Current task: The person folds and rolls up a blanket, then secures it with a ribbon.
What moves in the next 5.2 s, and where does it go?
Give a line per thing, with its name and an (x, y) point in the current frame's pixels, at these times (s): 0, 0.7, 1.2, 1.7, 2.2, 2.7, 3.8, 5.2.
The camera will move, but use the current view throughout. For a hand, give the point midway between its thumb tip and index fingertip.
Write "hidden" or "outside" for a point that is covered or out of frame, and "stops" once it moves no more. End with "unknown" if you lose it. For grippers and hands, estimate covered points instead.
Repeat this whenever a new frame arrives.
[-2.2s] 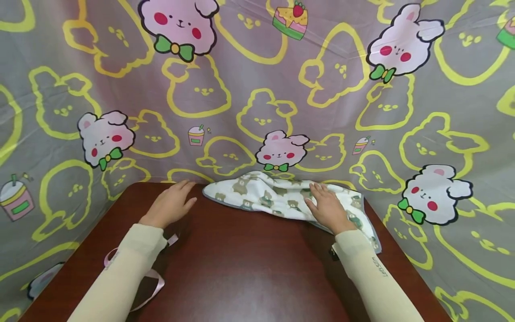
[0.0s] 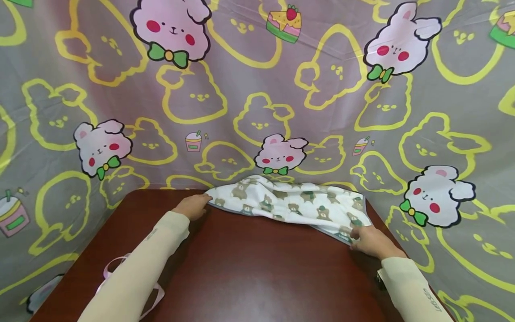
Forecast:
white bear-print blanket: (290, 205) (291, 204) (288, 206) (289, 207) (288, 208) (288, 212) (281, 223) (271, 220)
left hand: (208, 205) (207, 208) (202, 211) (201, 213) (203, 212) (194, 211) (174, 217) (155, 197)
right hand: (351, 244) (357, 246) (354, 241) (355, 234) (360, 235) (379, 233) (390, 254) unknown

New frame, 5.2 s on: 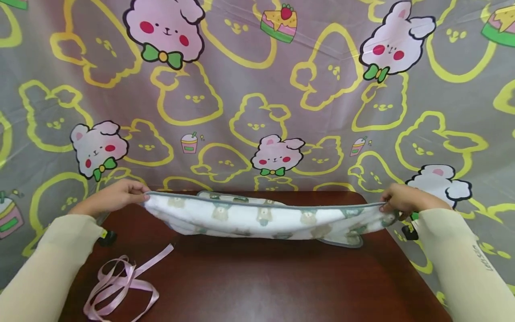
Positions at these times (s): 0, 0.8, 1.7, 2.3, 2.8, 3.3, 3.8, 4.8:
white bear-print blanket: (267, 222) (272, 179) (256, 153) (254, 180) (259, 221) (258, 248) (257, 252) (255, 251)
left hand: (150, 199) (150, 131) (116, 86) (111, 135) (121, 160) (153, 196) (164, 209) (147, 248)

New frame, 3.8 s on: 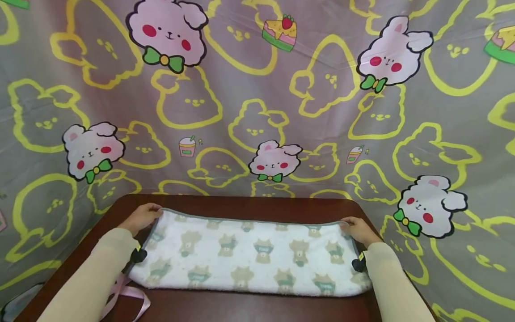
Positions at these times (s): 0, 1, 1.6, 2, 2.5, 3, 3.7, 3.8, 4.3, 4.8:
left hand: (161, 211) (142, 250) unknown
right hand: (342, 223) (356, 271) (375, 282) (369, 279) (346, 236) (347, 233) stops

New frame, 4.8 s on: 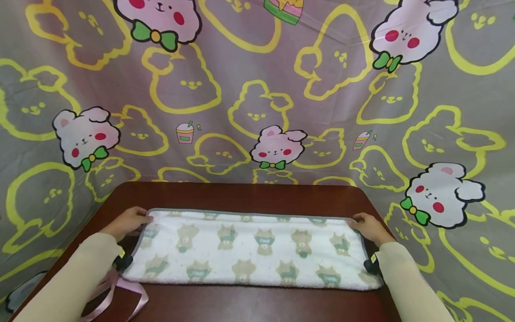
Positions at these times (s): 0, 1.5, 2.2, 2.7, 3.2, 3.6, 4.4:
white bear-print blanket: (253, 249) (252, 252) (253, 256) (254, 256) (254, 256) (255, 255) (257, 238)
left hand: (148, 218) (125, 252) (123, 259) (138, 232) (155, 217) (158, 213) (160, 204)
right hand: (352, 221) (376, 264) (383, 269) (366, 242) (348, 227) (351, 227) unknown

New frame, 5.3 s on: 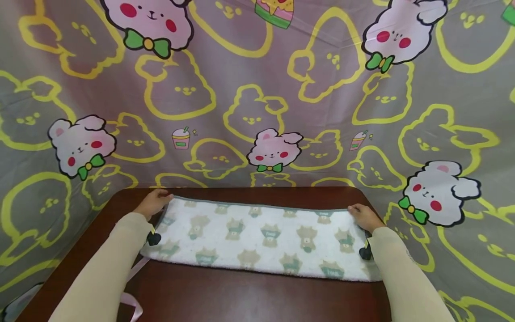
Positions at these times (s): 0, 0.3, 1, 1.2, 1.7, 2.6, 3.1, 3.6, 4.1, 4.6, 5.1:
white bear-print blanket: (261, 240) (260, 240) (259, 240) (260, 240) (260, 240) (259, 241) (251, 244) stops
left hand: (167, 194) (158, 215) (152, 243) (152, 242) (149, 240) (147, 229) (140, 223) (141, 220) (144, 220) (188, 224) (233, 241)
right hand: (350, 208) (355, 211) (356, 216) (356, 217) (357, 218) (363, 230) (362, 244) (364, 252) (360, 247) (356, 243) (352, 240)

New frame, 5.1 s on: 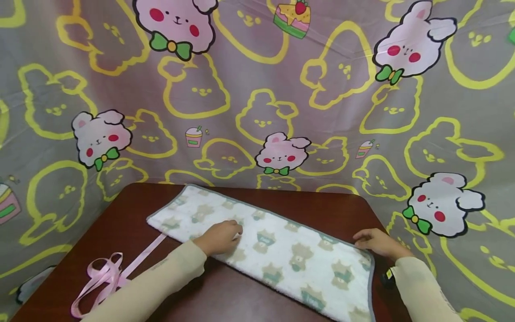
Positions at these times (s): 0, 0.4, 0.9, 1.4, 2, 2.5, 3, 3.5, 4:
left hand: (239, 238) (265, 249) (296, 267) (321, 288) (334, 307) (343, 314) outside outside (343, 297)

